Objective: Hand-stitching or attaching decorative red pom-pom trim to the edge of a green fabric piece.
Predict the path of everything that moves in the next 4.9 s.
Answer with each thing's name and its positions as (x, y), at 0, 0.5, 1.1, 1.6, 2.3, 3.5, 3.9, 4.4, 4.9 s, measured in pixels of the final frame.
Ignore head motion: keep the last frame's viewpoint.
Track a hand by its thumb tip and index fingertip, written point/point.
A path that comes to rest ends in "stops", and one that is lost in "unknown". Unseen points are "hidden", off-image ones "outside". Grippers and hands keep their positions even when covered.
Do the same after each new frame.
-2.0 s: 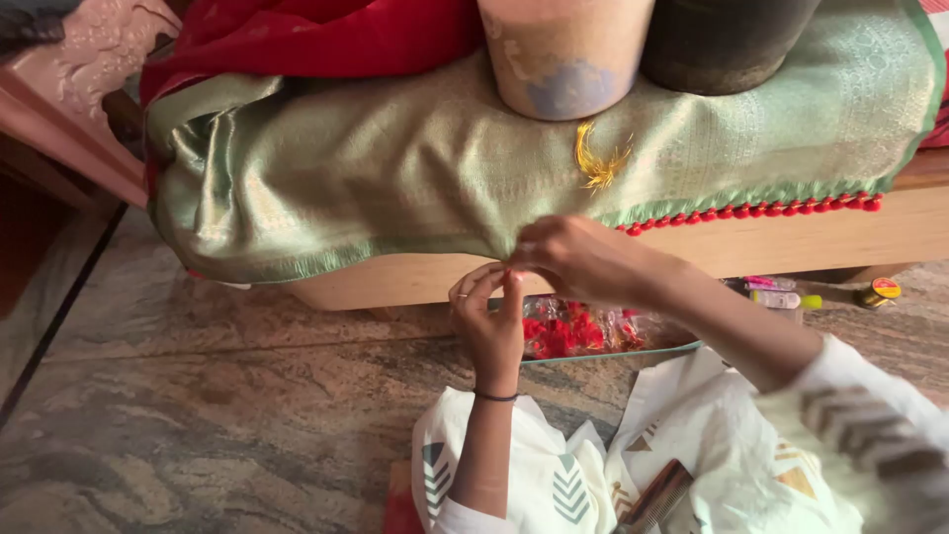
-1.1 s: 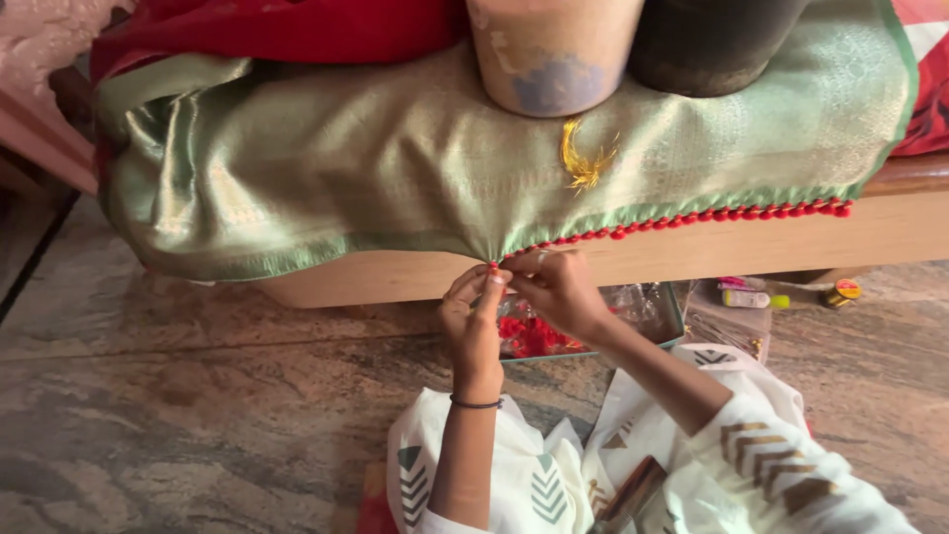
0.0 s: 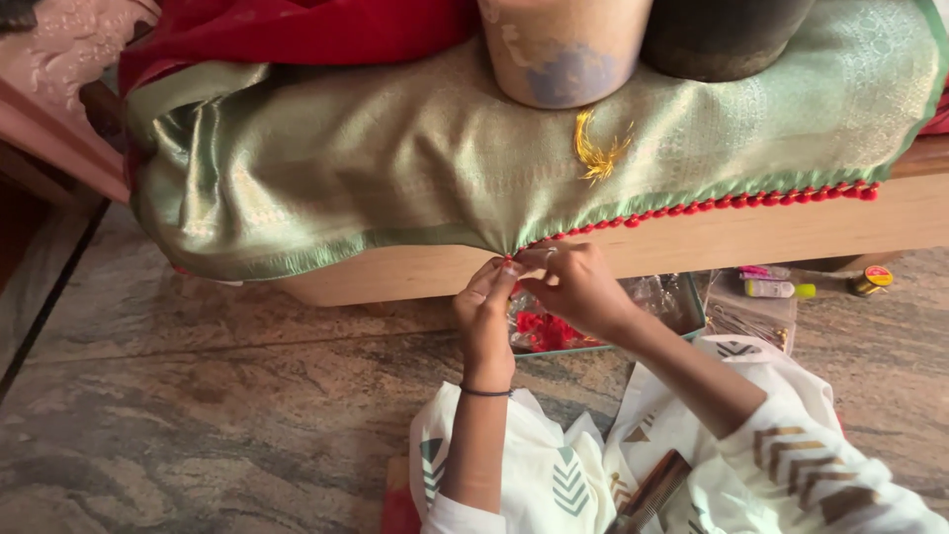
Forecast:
left hand: (511, 267)/(523, 262) (533, 275)/(513, 270) (513, 265)/(518, 272) (516, 265)/(512, 271) (532, 287)/(525, 266) (507, 271)/(503, 269) (492, 260)/(495, 260) (488, 252)/(487, 253) (515, 262)/(514, 260)
right hand: (525, 278)/(518, 260) (541, 290)/(513, 272) (537, 273)/(540, 272) (529, 261)/(522, 264) (522, 249)/(520, 253) (523, 272)/(522, 261) (513, 274)/(514, 257) (526, 265)/(526, 268) (526, 273)/(526, 275)

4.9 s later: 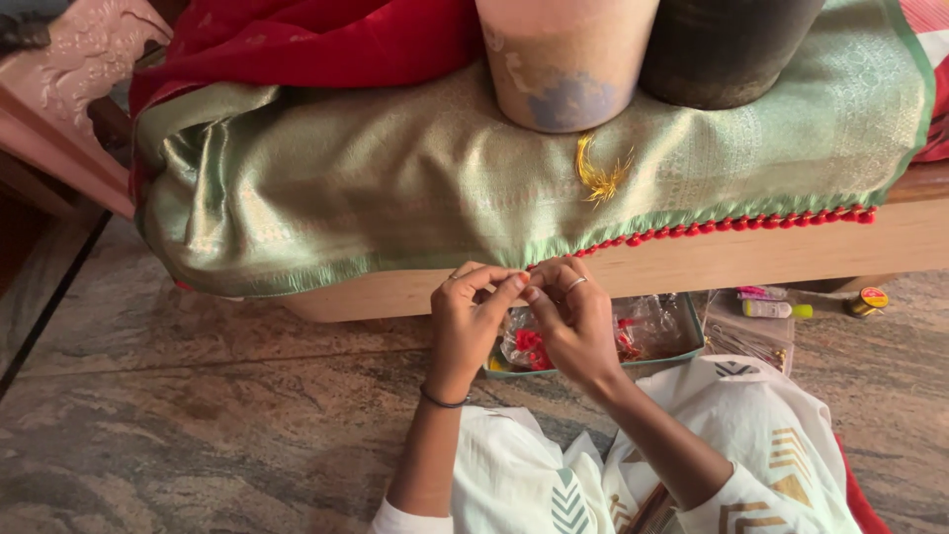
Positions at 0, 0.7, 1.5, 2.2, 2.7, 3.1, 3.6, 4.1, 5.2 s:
small red tassel: (526, 277) (512, 291) (520, 283) (516, 283) (525, 293) (513, 285) (510, 279) (510, 279) (504, 270)
black-handled scissors: hidden hidden hidden hidden hidden hidden outside outside (623, 380)
left hand: (520, 280)/(519, 278) (502, 271)/(501, 269) (513, 278)/(505, 274) (492, 263)/(488, 267) (507, 253)/(510, 288) (474, 245)/(497, 272) (535, 268)/(490, 279) (492, 285)/(484, 284) (484, 275)/(490, 279)
right hand: (531, 291)/(531, 294) (525, 272)/(525, 262) (524, 269)/(521, 264) (537, 269)/(540, 264) (540, 261)/(538, 260) (532, 259)/(532, 257) outside outside (678, 419)/(684, 445)

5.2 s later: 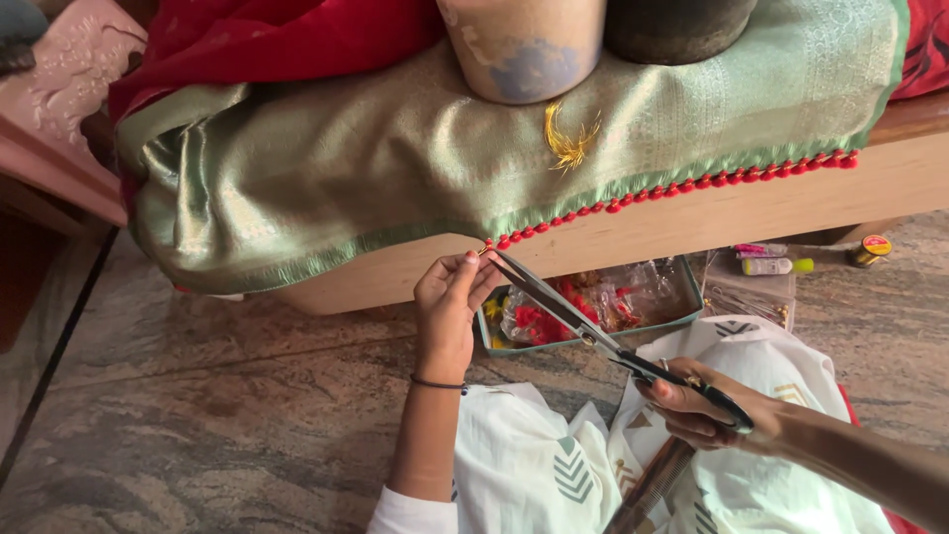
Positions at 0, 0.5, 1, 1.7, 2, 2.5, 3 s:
small red tassel: (488, 249) (487, 254) (493, 251) (503, 264) (499, 267) (495, 260) (496, 259)
black-handled scissors: (611, 347) (609, 338) (610, 339) (662, 316) (664, 296) (636, 266) (616, 261)
left hand: (469, 256)/(475, 259) (476, 264)/(478, 271) (478, 265)/(480, 271) (498, 249)/(507, 254) (492, 252)/(505, 258) (495, 269)/(511, 267) (496, 270)/(511, 270)
right hand: (665, 380)/(675, 406) (653, 373)/(676, 396) (637, 383)/(647, 397) (695, 358)/(728, 371) (693, 345)/(683, 317) (677, 322)/(684, 274) (652, 304)/(662, 273)

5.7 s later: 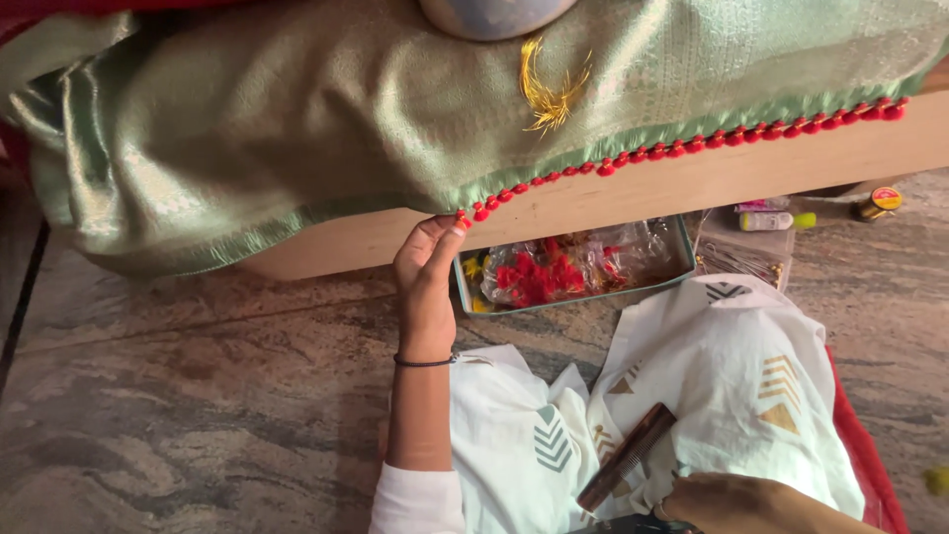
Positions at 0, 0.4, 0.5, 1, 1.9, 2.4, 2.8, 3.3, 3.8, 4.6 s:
left hand: (459, 229)/(459, 216) (466, 231)/(471, 224) (468, 232)/(472, 224) (469, 234)/(471, 228) (470, 232)/(474, 224) (485, 222)/(490, 207) (484, 223)/(485, 220) (488, 215)/(494, 213) (485, 216)/(490, 220) (490, 217)/(518, 216)

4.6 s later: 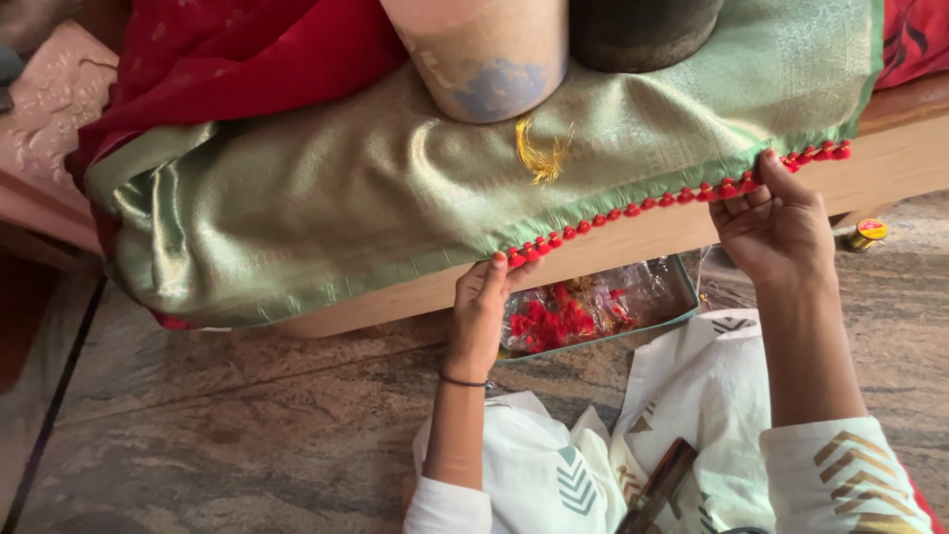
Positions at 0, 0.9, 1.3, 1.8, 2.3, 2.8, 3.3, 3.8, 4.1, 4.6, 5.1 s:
green satin fabric with red trim: (467, 181) (464, 185) (694, 93) stops
brown comb: (658, 485) (658, 485) (633, 492) (689, 501) (678, 514) stops
thin metal needle hook: hidden hidden hidden hidden hidden outside (898, 530) (875, 391) (754, 263) hidden hidden
left hand: (493, 258)/(519, 256) (468, 272)/(518, 262) (610, 412)/(611, 397) (660, 457)/(655, 448) (664, 447)/(660, 442) (833, 494)/(835, 485) (829, 498)/(834, 476) (777, 456)/(781, 453) (758, 452)/(764, 449) (747, 429)/(754, 430) (680, 408)/(684, 404)
right hand: (772, 153)/(765, 162) (685, 329)/(681, 331) (649, 473)/(639, 462) (743, 508)/(739, 509) (736, 494)/(743, 477) (856, 513)/(861, 501) outside (862, 406)/(865, 403) (766, 276)/(762, 279) (834, 386)/(829, 387) (880, 520)/(882, 524)

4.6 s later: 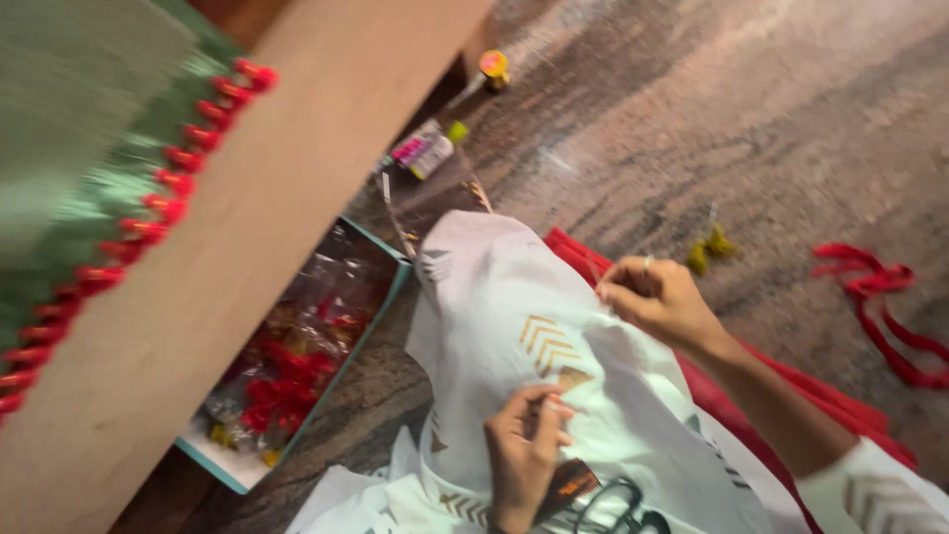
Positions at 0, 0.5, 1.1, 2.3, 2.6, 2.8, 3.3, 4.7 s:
long red thread bundle: (878, 304) (878, 304) (881, 316) (682, 250) (600, 321) (603, 293) (526, 314) (403, 509)
left hand: (555, 402)/(562, 394) (494, 416)/(497, 403) (437, 402)/(437, 388) (600, 438)/(585, 391) (627, 428)/(604, 364) (540, 408)/(550, 388) (362, 426)/(355, 420) outside
right hand: (601, 291)/(600, 292) (708, 369)/(712, 368) (864, 332)/(869, 329) (726, 306)/(733, 311) (635, 382)/(639, 383) (639, 318)/(649, 329) (655, 248)/(655, 254) (581, 364)/(575, 365)

